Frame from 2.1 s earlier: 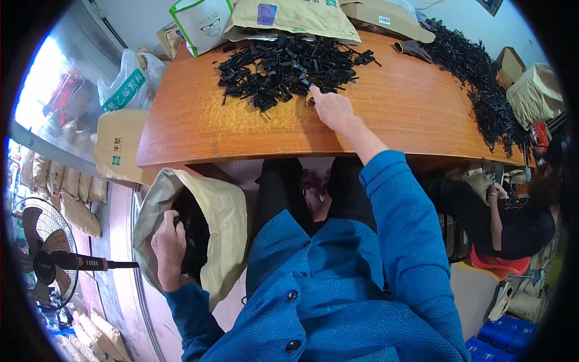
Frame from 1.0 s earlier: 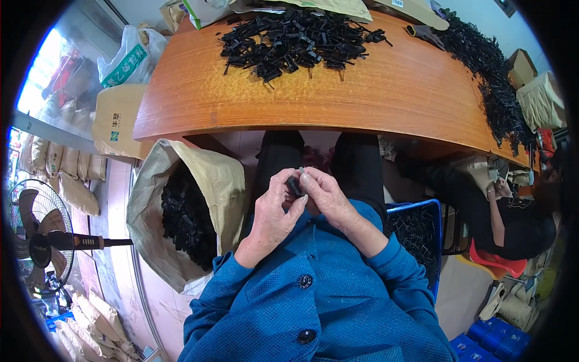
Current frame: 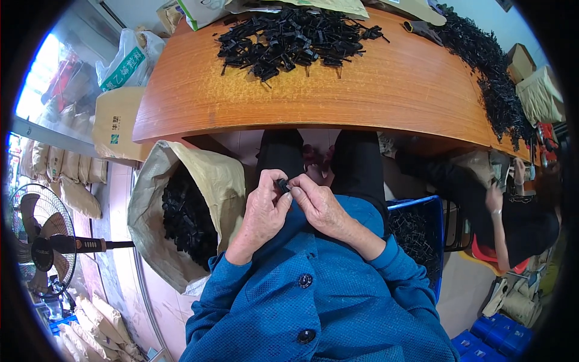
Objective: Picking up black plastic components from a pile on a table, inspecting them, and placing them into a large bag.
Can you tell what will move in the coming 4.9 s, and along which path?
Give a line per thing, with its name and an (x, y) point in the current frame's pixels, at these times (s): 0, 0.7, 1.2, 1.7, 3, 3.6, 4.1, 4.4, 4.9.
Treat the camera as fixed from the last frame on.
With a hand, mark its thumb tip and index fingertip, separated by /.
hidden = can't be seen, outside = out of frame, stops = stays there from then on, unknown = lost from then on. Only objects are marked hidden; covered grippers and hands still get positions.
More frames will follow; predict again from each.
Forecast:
black plastic component: (281, 186) (271, 178) (289, 184) (293, 190) (287, 185) hidden hidden hidden hidden
black plastic component: hidden hidden hidden hidden hidden hidden (301, 73) (289, 134) (281, 181)
left hand: (288, 194)/(283, 178) (281, 184)/(275, 167) (285, 184)/(292, 166) (297, 198)/(300, 176) (286, 190)/(289, 167) (178, 193)/(171, 170) (188, 203)/(167, 182) (273, 178)/(265, 151) (291, 187)/(284, 169)
right hand: (293, 190)/(291, 188) (296, 179)/(291, 175) (301, 177)/(297, 176) (298, 186)/(296, 187) (293, 185)/(282, 181) (271, 106)/(278, 103) (306, 73)/(313, 75) (305, 133)/(308, 140) (306, 190)/(305, 188)

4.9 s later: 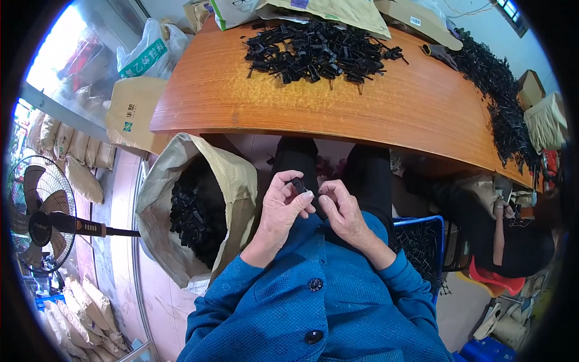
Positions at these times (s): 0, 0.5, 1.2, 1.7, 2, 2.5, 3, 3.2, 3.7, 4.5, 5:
black plastic component: (299, 186) (298, 195) (288, 179) (310, 203) (310, 203) (306, 193) (303, 191) (282, 190) hidden hidden hidden
black plastic component: hidden hidden hidden hidden hidden hidden hidden hidden (315, 75) (309, 186) (296, 187)
left hand: (309, 193)/(302, 176) (306, 202)/(301, 186) (296, 187)/(292, 169) (309, 201)/(321, 187) (315, 212)/(319, 188) (306, 200)/(310, 177) (301, 198)/(305, 176) (279, 197)/(282, 175) (188, 199)/(169, 178) (305, 185)/(315, 173) (304, 195)/(302, 178)
right hand: (321, 198)/(320, 196) (310, 198)/(306, 197) (317, 191)/(314, 187) (318, 196)/(314, 197) (313, 199)/(311, 199) (315, 195)/(301, 189) (305, 193)/(294, 186) (289, 188)/(282, 188) (311, 80)/(323, 72) (326, 192)/(322, 181) (322, 194)/(319, 182)

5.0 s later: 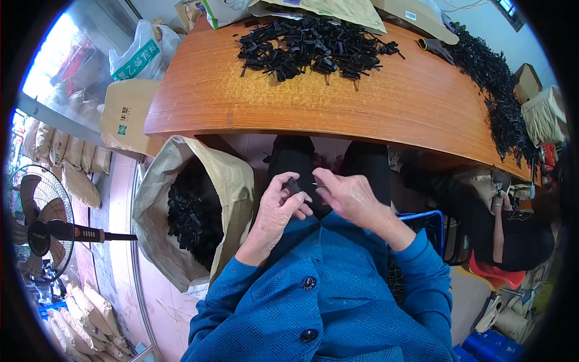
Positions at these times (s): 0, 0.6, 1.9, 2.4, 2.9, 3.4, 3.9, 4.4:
black plastic component: (293, 186) (292, 193) (292, 190) (295, 199) (303, 178) (296, 179) (300, 184) (304, 210)
small metal trimming blade: (318, 186) hidden hidden (305, 179) hidden hidden hidden hidden
left hand: (302, 194)/(300, 177) (299, 201)/(294, 187) (286, 187)/(287, 178) (298, 204)/(298, 192) (299, 187)/(301, 164) (293, 188)/(296, 166) (300, 193)/(299, 170) (304, 199)/(310, 196)
right hand: (320, 193)/(316, 181) (302, 195)/(300, 198) (298, 193)/(303, 191) (296, 193)/(296, 193) (318, 177)/(301, 171) (302, 182)/(291, 173) (311, 163)/(312, 166) (334, 82)/(340, 82)

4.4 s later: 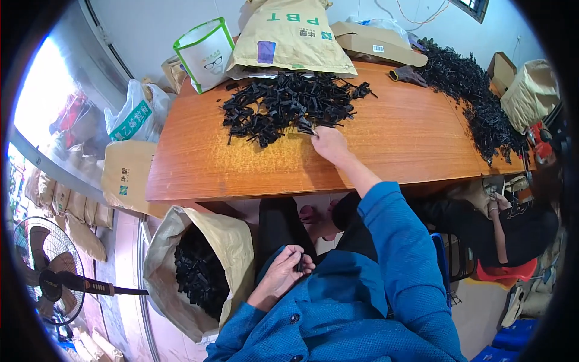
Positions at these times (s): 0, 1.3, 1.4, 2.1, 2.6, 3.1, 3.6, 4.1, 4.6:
black plastic component: (299, 262) hidden hidden hidden hidden hidden (273, 271) (282, 284) hidden
black plastic component: (306, 129) (297, 243) (300, 242) (287, 239) (283, 251) (287, 249) (274, 249) (290, 261) (291, 251)
small metal trimming blade: hidden hidden hidden (300, 226) (300, 231) (300, 236) stops
left hand: (298, 252)/(303, 249) (299, 259)/(292, 233) (303, 261)/(296, 235) (294, 248)/(289, 227) (289, 257)/(286, 243) (288, 256)/(286, 244) (272, 247)/(275, 232) (288, 260)/(298, 247) (293, 260)/(291, 239)
right hand: (313, 138)/(318, 136) (295, 252)/(297, 248) (294, 251)/(298, 247) (299, 232)/(299, 243) (294, 254)/(292, 254) (291, 254)/(291, 252) (296, 248)/(291, 247) (294, 253)/(288, 252) (297, 247)/(290, 247)

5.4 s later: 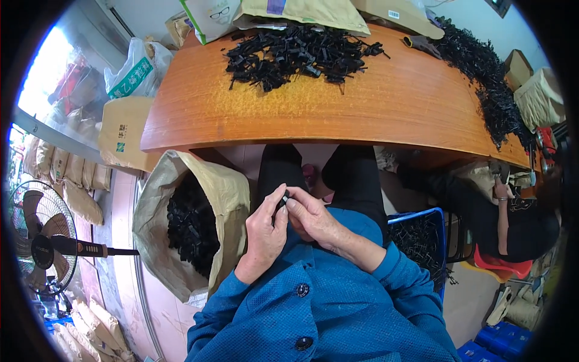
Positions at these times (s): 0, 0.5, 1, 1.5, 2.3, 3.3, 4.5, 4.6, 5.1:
black plastic component: hidden hidden (301, 112) (285, 193) (281, 200) (274, 195) (283, 195) stops
left hand: (283, 207)/(283, 185) (173, 214)/(169, 197) (289, 207)/(264, 166) (294, 205)/(288, 179) (288, 205)/(286, 194) (270, 194)/(274, 176) (285, 206)/(281, 183) stops
right hand: (288, 200)/(277, 194) (341, 97)/(336, 86) (314, 127)/(309, 125) (293, 197)/(295, 198) (291, 200)/(289, 204) (299, 192)/(293, 195) (290, 199)/(278, 193) stops

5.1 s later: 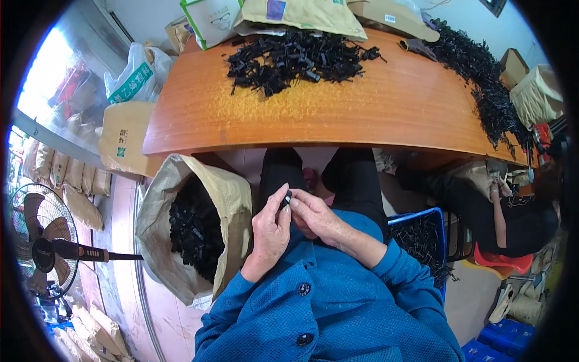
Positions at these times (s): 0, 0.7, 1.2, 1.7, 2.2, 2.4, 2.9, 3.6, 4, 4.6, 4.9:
black plastic component: hidden hidden (316, 83) (335, 88) (292, 188) (290, 199) (285, 192) (280, 192) (281, 195) (264, 190) (283, 199)
left hand: (287, 206)/(286, 185) (177, 217)/(170, 199) (263, 230)/(257, 204) (310, 221)/(311, 200) (272, 181)/(292, 177) (276, 189)/(293, 185) (282, 202)/(280, 188) (280, 201)/(279, 181) (281, 202)/(281, 184) (262, 192)/(262, 177) (280, 202)/(284, 185)
right hand: (291, 197)/(279, 196) (319, 84)/(325, 75) (321, 90)/(325, 84) (331, 93)/(331, 91) (308, 189)/(299, 178) (306, 198)/(297, 188) (294, 201)/(289, 180) (286, 193)/(274, 188) (285, 193)/(275, 190) (288, 193)/(286, 193) (289, 192)/(288, 193)

